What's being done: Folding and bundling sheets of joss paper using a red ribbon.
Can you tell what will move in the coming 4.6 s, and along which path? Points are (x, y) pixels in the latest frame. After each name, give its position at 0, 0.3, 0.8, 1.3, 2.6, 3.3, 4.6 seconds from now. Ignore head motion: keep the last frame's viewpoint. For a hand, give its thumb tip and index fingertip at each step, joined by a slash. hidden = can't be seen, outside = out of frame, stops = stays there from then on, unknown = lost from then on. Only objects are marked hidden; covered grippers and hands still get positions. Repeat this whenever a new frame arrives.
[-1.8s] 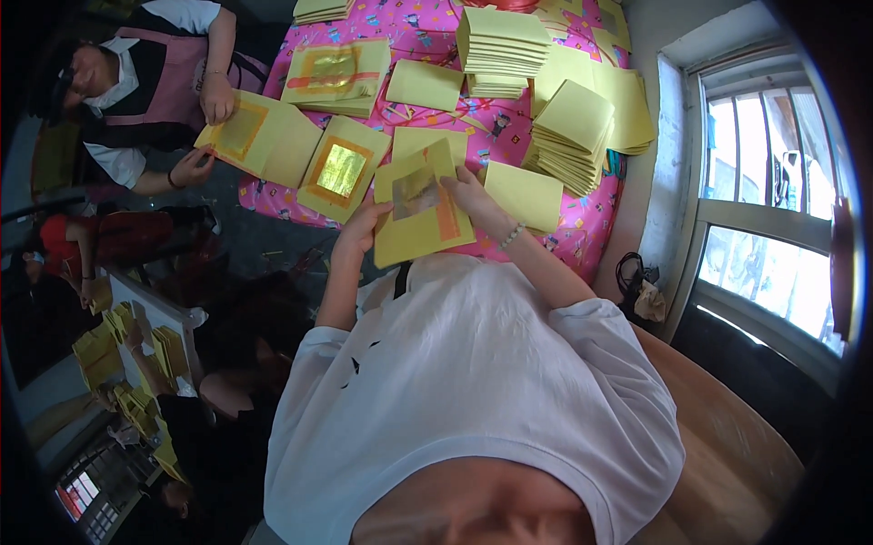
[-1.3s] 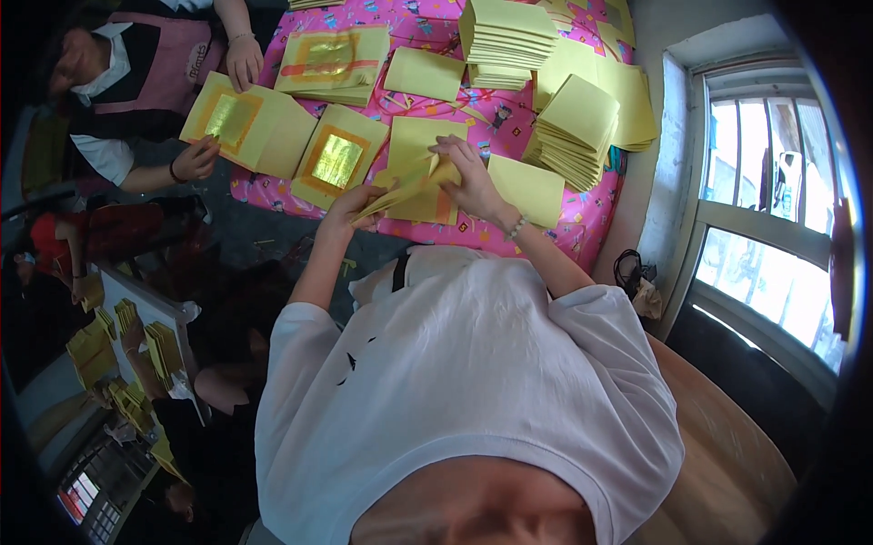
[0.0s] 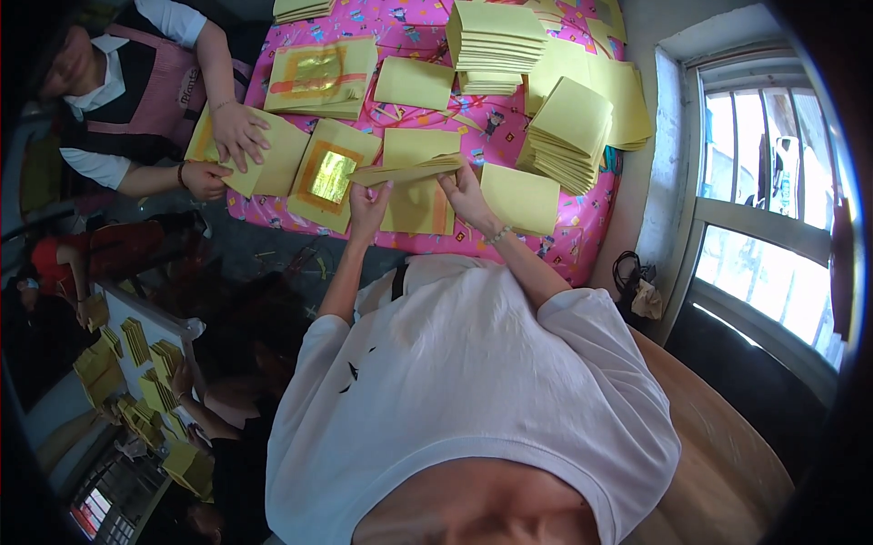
left hand: (389, 181)/(385, 172) (385, 175)/(384, 168) (382, 203)/(385, 188) (389, 194)/(378, 186) (386, 188)/(375, 177) (411, 192)/(401, 179) (388, 196)/(373, 184)
right hand: (437, 176)/(441, 155) (436, 165)/(438, 153) (442, 187)/(439, 173) (429, 169)/(443, 162) (429, 169)/(446, 159) (417, 194)/(428, 181) (411, 195)/(429, 177)

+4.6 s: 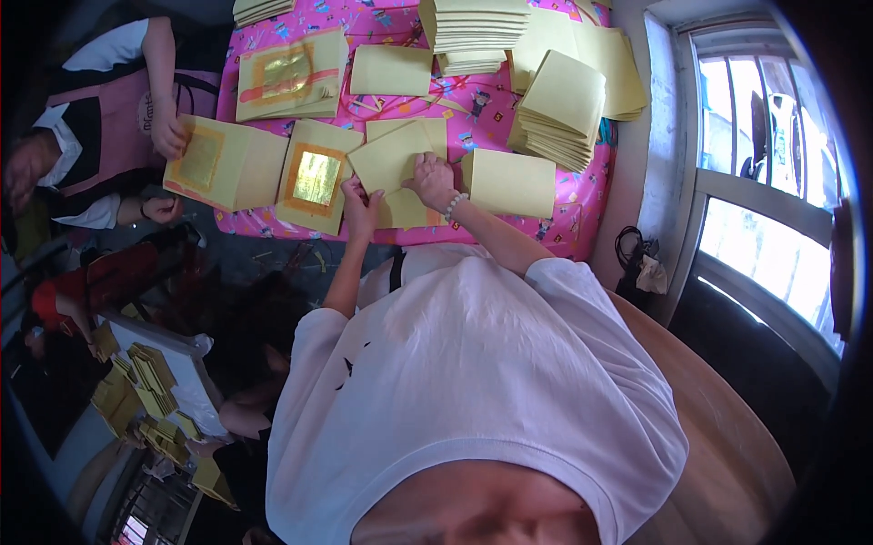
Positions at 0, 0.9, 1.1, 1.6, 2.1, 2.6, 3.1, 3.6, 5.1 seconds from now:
bunch of yellow joss paper sheets: (390, 157) (454, 173) (489, 196) (515, 184) (510, 184) (516, 181) stops
bunch of yellow joss paper sheets: (404, 202) (404, 202) (404, 202) (404, 202) (404, 202) (404, 202) (404, 202) (408, 174) (408, 171)
left hand: (380, 190)/(363, 179) (429, 205)/(426, 188) (451, 221)/(449, 203) (482, 196)/(470, 177) (477, 197)/(464, 175) (465, 193)/(445, 168) (413, 224)/(413, 199) (413, 216)/(407, 211) (411, 200)/(409, 196)
right hand: (404, 186)/(421, 164) (507, 192)/(513, 176) (531, 212)/(529, 205) (540, 201)/(548, 203) (533, 199)/(548, 198) (555, 188)/(570, 180) (438, 218)/(433, 200) (439, 217)/(442, 206) (436, 196)/(441, 193)

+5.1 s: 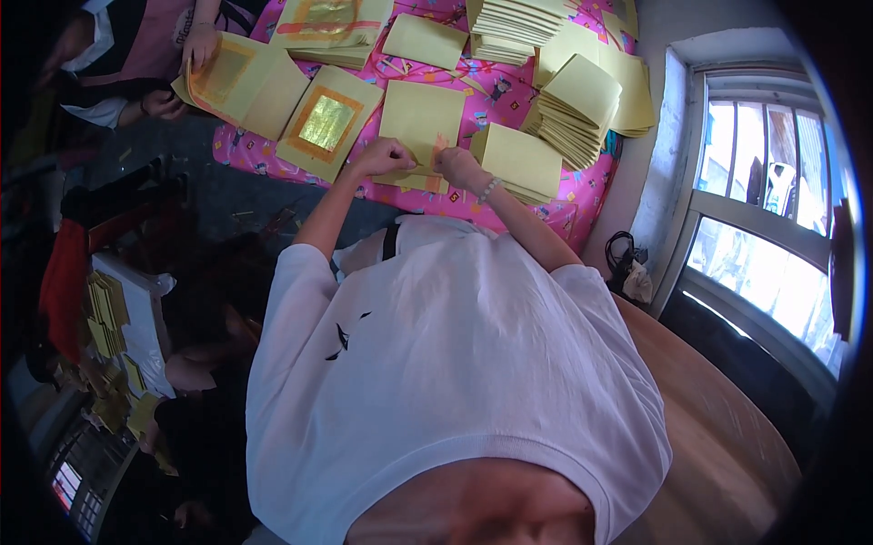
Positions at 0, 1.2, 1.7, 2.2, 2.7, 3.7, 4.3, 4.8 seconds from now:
bunch of yellow joss paper sheets: (420, 129) (420, 130) (422, 129) (421, 128) (422, 127) (422, 107) stops
left hand: (412, 166)/(410, 163) (409, 191)/(411, 161) (410, 185)/(410, 166) (410, 183)/(409, 166) (410, 182)/(409, 165) (400, 106)/(394, 92) (427, 128)/(421, 101) (427, 131)/(422, 104)
right hand: (436, 169)/(442, 168) (437, 174)/(440, 169) (439, 177)/(443, 170) (435, 185)/(440, 171) (435, 183)/(438, 169) (449, 114)/(460, 104) (447, 114)/(457, 104) (452, 106)/(464, 92)

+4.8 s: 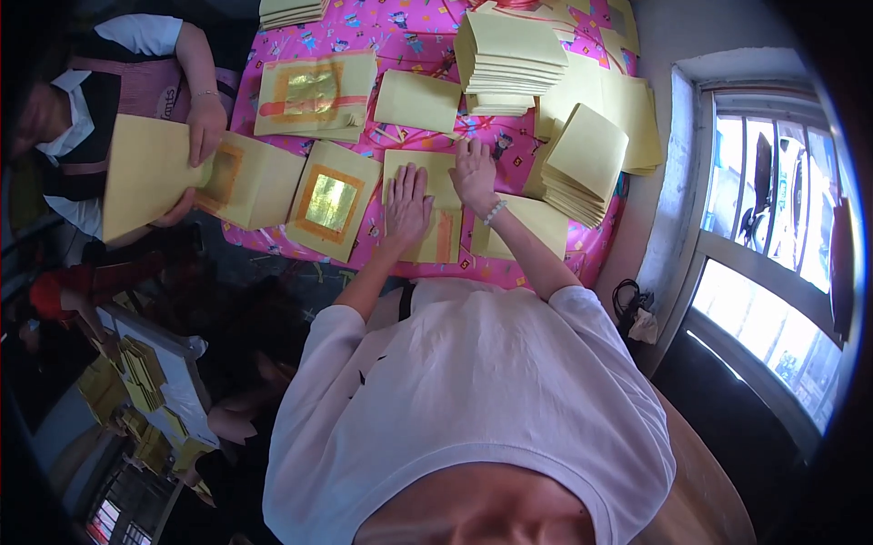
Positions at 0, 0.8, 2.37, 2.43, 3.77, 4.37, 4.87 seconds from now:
bunch of yellow joss paper sheets: (426, 180) (424, 180) (413, 171) (413, 171) (512, 218) (518, 214) (518, 214)
right hand: (452, 165)/(463, 149) (435, 199)/(427, 162) (435, 209)/(444, 149) (441, 206)/(460, 148) (526, 242)/(538, 223) (510, 255)/(516, 227) (504, 252)/(517, 226)

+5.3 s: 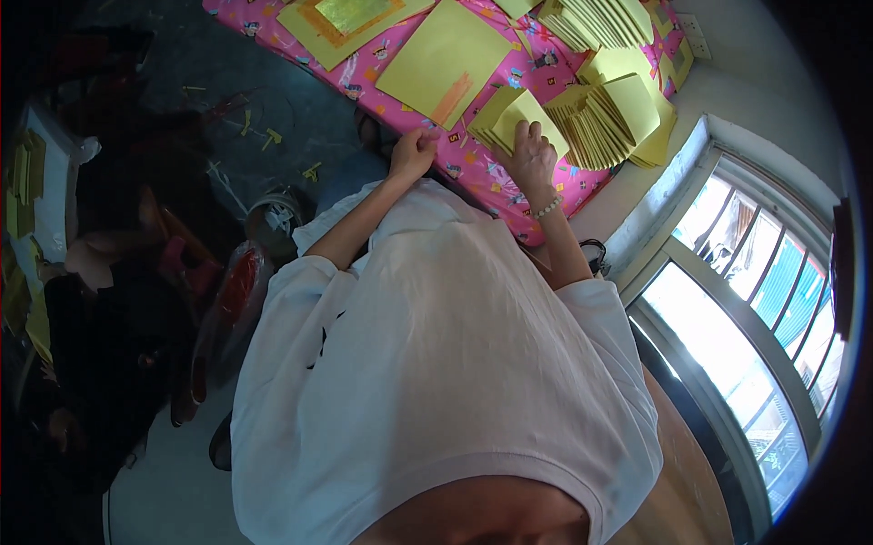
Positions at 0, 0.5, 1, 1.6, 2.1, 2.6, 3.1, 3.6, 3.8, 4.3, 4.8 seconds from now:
bunch of yellow joss paper sheets: (443, 64) (443, 64) (443, 64) (443, 64) (443, 64) (443, 64) (457, 54) stops
left hand: (433, 145)/(435, 139) (475, 149)/(479, 137) (485, 163)/(483, 136) (480, 165)/(479, 132) (413, 113)/(428, 96) (415, 108)/(418, 99) (417, 103)/(418, 97) (418, 101)/(419, 98) (418, 102)/(418, 97) (418, 100)/(418, 94) (411, 8)/(405, 29)
right hand: (498, 150)/(522, 136) (500, 150)/(522, 135) (501, 150)/(525, 136) (500, 151)/(524, 134) (508, 141)/(535, 122) (454, 121)/(462, 109) (454, 107)/(460, 110) (456, 106)/(458, 107) (456, 105)/(459, 106) (449, 103)/(453, 102) (495, 62)/(495, 59)

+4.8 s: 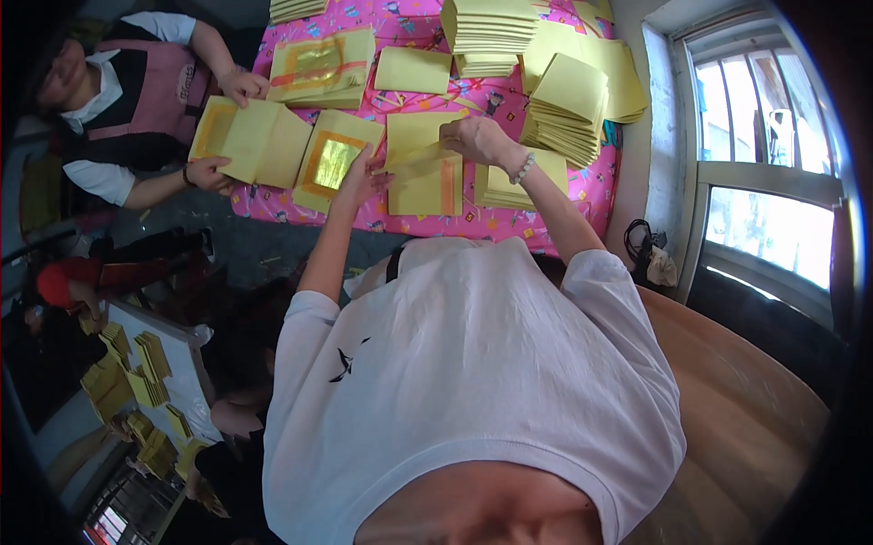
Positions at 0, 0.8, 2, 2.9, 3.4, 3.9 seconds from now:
bunch of yellow joss paper sheets: (419, 158) (393, 159) (400, 156) (396, 189) (412, 177) (419, 170)
thin stack of yellow joss paper with orange stripe: (424, 189) (437, 158) (653, 3) (544, 51) (560, 41) (560, 41)
left hand: (373, 144)/(384, 157) (375, 174)/(385, 169) (399, 179)/(402, 157) (399, 206)/(400, 184) (406, 192)/(405, 173) (399, 186)/(403, 171)
right hand: (449, 147)/(449, 142) (430, 187)/(451, 165) (672, 30)/(680, 29) (565, 60)/(567, 60) (598, 30)/(598, 22) (456, 164)/(435, 159)

